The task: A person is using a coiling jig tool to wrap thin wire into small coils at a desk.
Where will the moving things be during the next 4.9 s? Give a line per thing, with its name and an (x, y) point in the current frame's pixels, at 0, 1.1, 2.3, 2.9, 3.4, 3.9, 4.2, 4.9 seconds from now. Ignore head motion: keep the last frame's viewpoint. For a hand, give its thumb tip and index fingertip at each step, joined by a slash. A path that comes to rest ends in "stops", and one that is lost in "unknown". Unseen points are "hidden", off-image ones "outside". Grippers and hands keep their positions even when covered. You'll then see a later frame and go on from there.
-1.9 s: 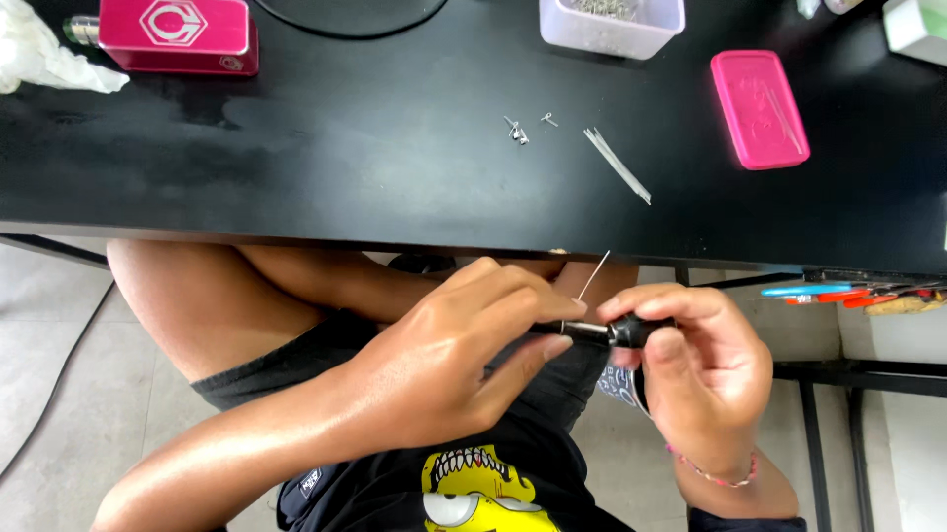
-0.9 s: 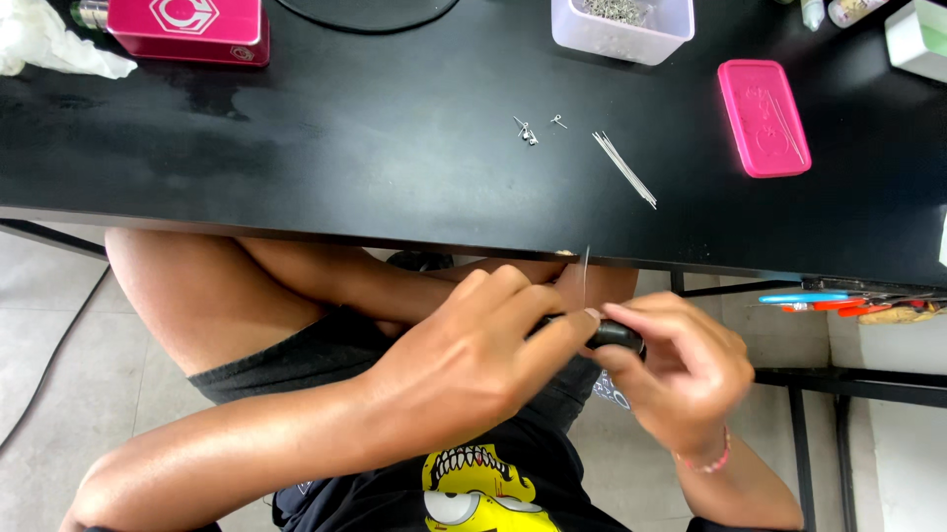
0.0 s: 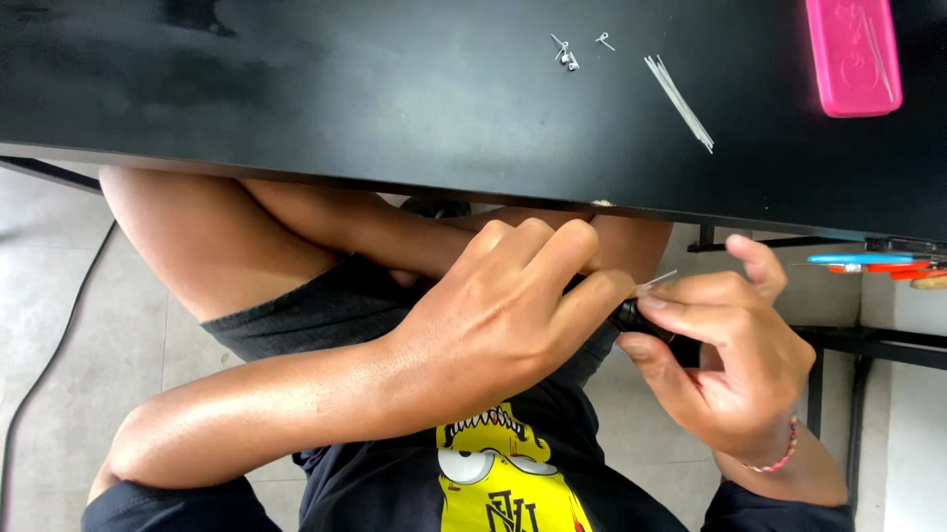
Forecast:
black coiling jig handle with metal rod: (577, 281) (591, 291) (579, 291) (551, 276) (567, 285) (552, 271) (576, 293) (572, 290)
black coiling jig winding cap: (654, 327) (661, 333) (654, 331) (656, 341) (642, 321) (663, 340) (664, 319) (675, 290)
thin silver wire piece: (657, 279) hidden hidden hidden hidden hidden hidden (590, 294)
left hand: (584, 270)/(591, 290) (588, 273)/(594, 294) (574, 270)/(571, 303) (579, 281)/(577, 316) (566, 272)/(573, 290) (600, 281)/(586, 298) (639, 320)/(658, 314) (584, 326)/(576, 269)
right hand: (627, 329)/(651, 314) (649, 351)/(636, 275) (621, 335)/(636, 337) (622, 340)/(632, 284) (623, 325)/(637, 329) (631, 331)/(633, 279) (699, 279)/(604, 250) (642, 279)/(631, 257)

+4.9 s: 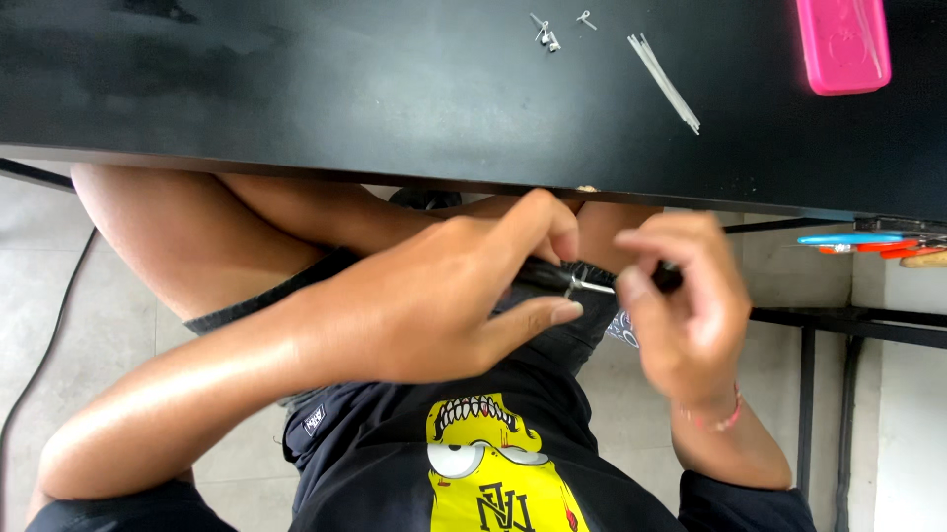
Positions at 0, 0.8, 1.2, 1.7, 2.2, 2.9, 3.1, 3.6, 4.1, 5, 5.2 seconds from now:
black coiling jig handle with metal rod: (559, 279) (569, 231) (575, 199) (611, 358) (618, 352) (596, 288) (594, 290) (591, 285) (541, 257) (558, 277) (557, 271)
black coiling jig winding cap: (666, 276) (692, 177) hidden hidden hidden (690, 292) (678, 300) (646, 296) (640, 300) (630, 308) (666, 328)
thin silver wire piece: (574, 282) (586, 15) stops
thin silver wire piece: hidden hidden (667, 223) (654, 355) (637, 362) (650, 225) (643, 227) hidden hidden hidden hidden
left hand: (572, 317)/(563, 258) (596, 123)/(609, 36) (560, 204)/(544, 192) (594, 319)/(585, 307) (608, 371)/(651, 347) (608, 312)/(635, 278) (605, 307)/(629, 282) (606, 295)/(623, 271) (586, 257)/(587, 271) (604, 279)/(624, 308) (593, 280)/(584, 310)
right hand: (632, 266)/(621, 244) (655, 133)/(647, 165) (711, 259)/(715, 245) (680, 366)/(672, 372) (677, 375)/(675, 368) (709, 300)/(699, 280) (689, 304)/(676, 286) (658, 290)/(650, 286) (687, 327)/(585, 257) (683, 300)/(632, 265) (637, 327)/(637, 266)

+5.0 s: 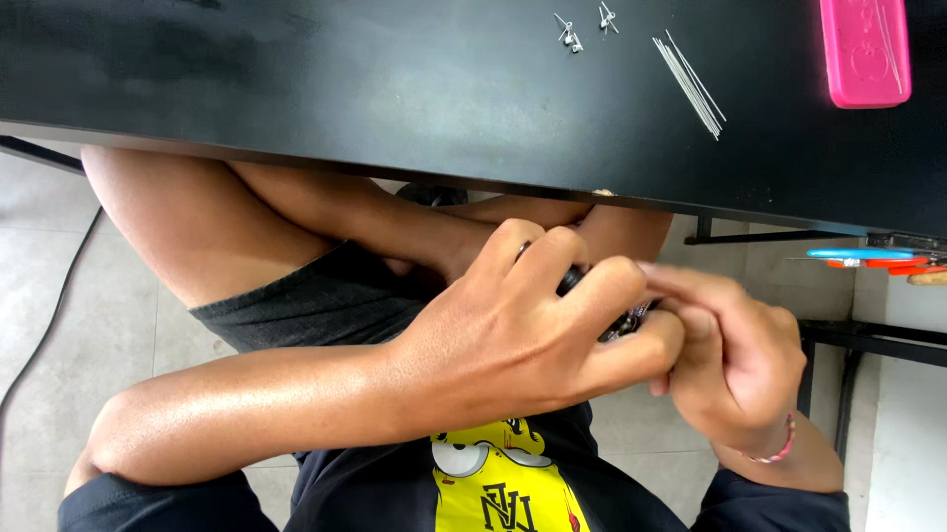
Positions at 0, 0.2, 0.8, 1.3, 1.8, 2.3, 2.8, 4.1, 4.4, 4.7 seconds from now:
black coiling jig handle with metal rod: (571, 281) (569, 274) (568, 276) (566, 277) (563, 274) (560, 271) (581, 283) (582, 291) (558, 227) (532, 34)
black coiling jig winding cap: (639, 315) (675, 336) (664, 318) (679, 341) (658, 333) (667, 337) (655, 322) (706, 306) (750, 199) (737, 121)
thin silver wire piece: hidden hidden hidden hidden hidden hidden hidden (616, 293) (589, 236) (620, 19)
left hand: (618, 285)/(638, 316) (607, 286)/(595, 316) (607, 270)/(607, 284) (612, 289)/(611, 297) (594, 262)/(619, 259) (588, 276)/(582, 315) (570, 258)/(571, 301) (586, 331)/(599, 254) (571, 269)/(557, 215) (574, 94)/outside
right hand: (694, 309)/(643, 271) (646, 334)/(648, 272) (649, 322)/(701, 272) (650, 340)/(659, 267) (626, 325)/(650, 317) (631, 322)/(639, 272) (629, 328)/(650, 335) (728, 316)/(728, 270) (719, 185)/(690, 166) (711, 85)/(715, 100)

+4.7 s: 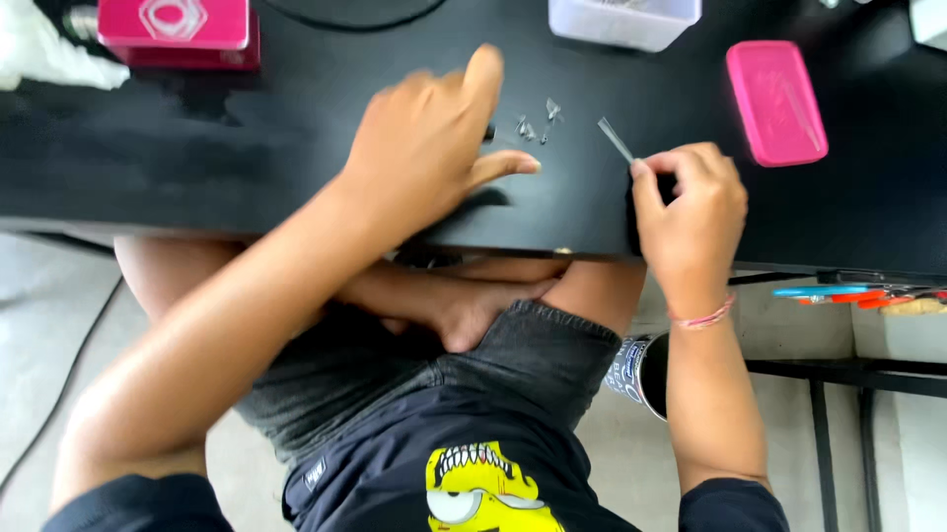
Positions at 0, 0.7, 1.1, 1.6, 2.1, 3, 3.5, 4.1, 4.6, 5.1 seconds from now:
black coiling jig handle with metal rod: (488, 133) (535, 222) (561, 376) (575, 382) (564, 389) (547, 334) (544, 324) (541, 319) (529, 318) (518, 318)
black coiling jig winding cap: (667, 186) (653, 339) (640, 402) (635, 415) (633, 390) (629, 344) (615, 332) (605, 337) (609, 351) (620, 366)
thin silver wire piece: hidden (591, 276) (617, 369) (615, 393) (595, 404) (580, 280) (579, 268) (568, 380) hidden hidden
left hand: (528, 175)/(476, 90) (534, 249)/(544, 224) (539, 349)/(532, 334) (557, 379)/(557, 356) (555, 393)/(605, 396) (556, 348)/(570, 324) (557, 328)/(573, 316) (538, 303)/(539, 322) (541, 309)/(565, 299) (548, 322)/(550, 343)
right hand: (642, 160)/(647, 171) (624, 291)/(625, 292) (666, 373)/(658, 375) (658, 412)/(641, 407) (637, 410)/(638, 402) (622, 352)/(628, 330) (590, 346)/(616, 314) (587, 350)/(593, 307) (589, 352)/(614, 327) (598, 364)/(592, 321)

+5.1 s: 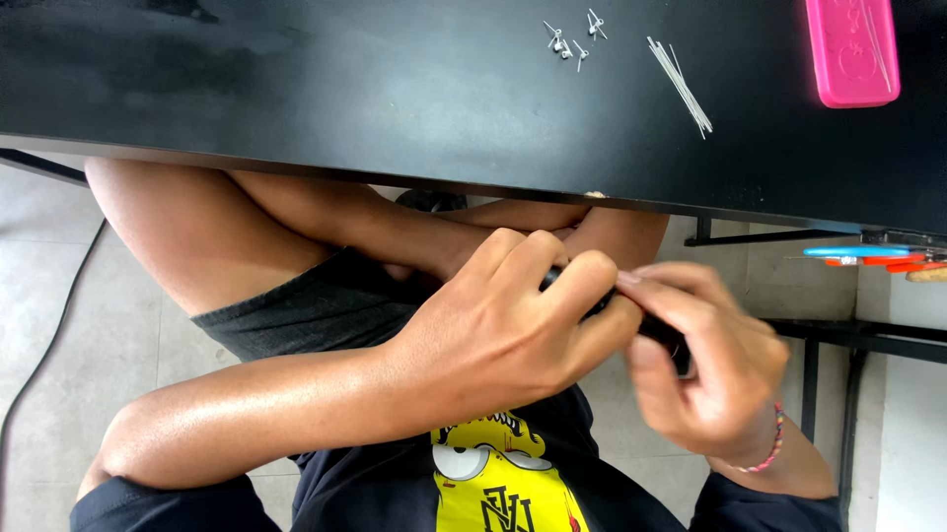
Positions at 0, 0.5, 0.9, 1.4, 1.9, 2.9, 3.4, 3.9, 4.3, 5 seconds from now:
black coiling jig handle with metal rod: (553, 278) (577, 282) (552, 280) (552, 282) (546, 273) (574, 290) (589, 298) (580, 241) (574, 205) (609, 107)
black coiling jig winding cap: (663, 335) (655, 320) (651, 330) (646, 345) (647, 334) (649, 315) (660, 325) (659, 345) (728, 167) hidden
thin silver wire piece: hidden hidden hidden hidden hidden hidden hidden hidden (596, 211) (582, 34)
left hand: (591, 285)/(588, 308) (572, 266)/(580, 293) (594, 286)/(614, 314) (640, 309)/(594, 331) (599, 289)/(582, 322) (596, 268)/(585, 290) (630, 294)/(638, 278) (653, 355)/(645, 311) (562, 231)/(559, 196) (620, 164)/(611, 160)
right hand: (638, 333)/(631, 283) (617, 323)/(634, 331) (675, 301)/(629, 262) (676, 349)/(612, 255) (683, 312)/(676, 255) (652, 316)/(689, 258) (656, 327)/(646, 252) (674, 314)/(636, 264) (700, 148)/(680, 131) (659, 200)/(656, 226)

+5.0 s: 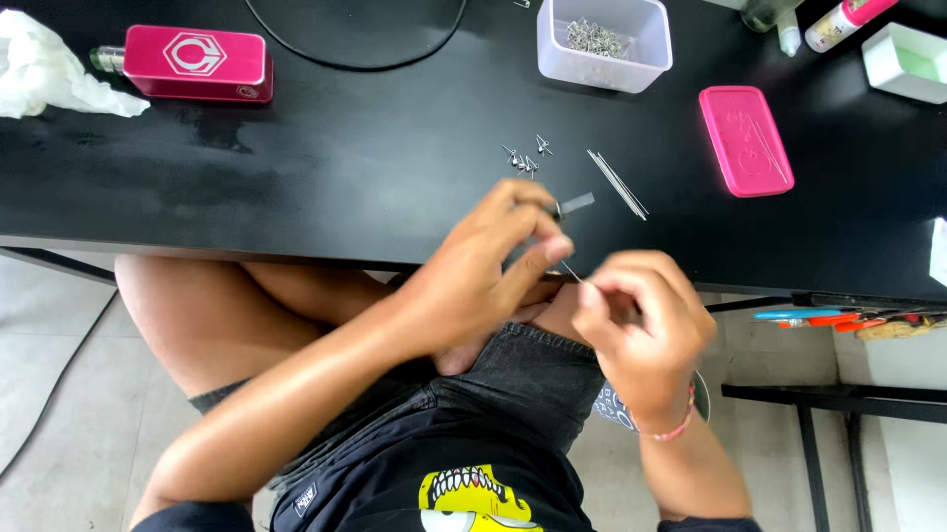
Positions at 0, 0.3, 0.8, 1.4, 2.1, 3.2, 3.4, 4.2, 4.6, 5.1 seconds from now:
black coiling jig handle with metal rod: (547, 211) (540, 279) (570, 404) (575, 384) (559, 348) (541, 335) (538, 337) (543, 344) (549, 347) (515, 325)
black coiling jig winding cap: hidden hidden hidden hidden (638, 354) (599, 353) (606, 359) (613, 379) (602, 375) (603, 374)
thin silver wire piece: (571, 272) (610, 306) (613, 412) (599, 397) (592, 299) (564, 399) (564, 386) (565, 336) (577, 400) hidden
left hand: (558, 251)/(554, 248) (531, 287)/(521, 276) (553, 378)/(547, 372) (564, 393)/(608, 391) (566, 363)/(583, 337) (547, 317)/(553, 329) (553, 324)/(561, 335) (547, 322)/(551, 349) (573, 344)/(566, 343) (546, 333)/(543, 358)
right hand: (593, 276)/(595, 296) (651, 346)/(654, 336) (649, 421)/(646, 412) (643, 406)/(635, 399) (637, 360)/(643, 344) (604, 359)/(587, 307) (596, 366)/(606, 353) (578, 371)/(594, 334) (625, 403)/(575, 316) (625, 330)/(600, 303)

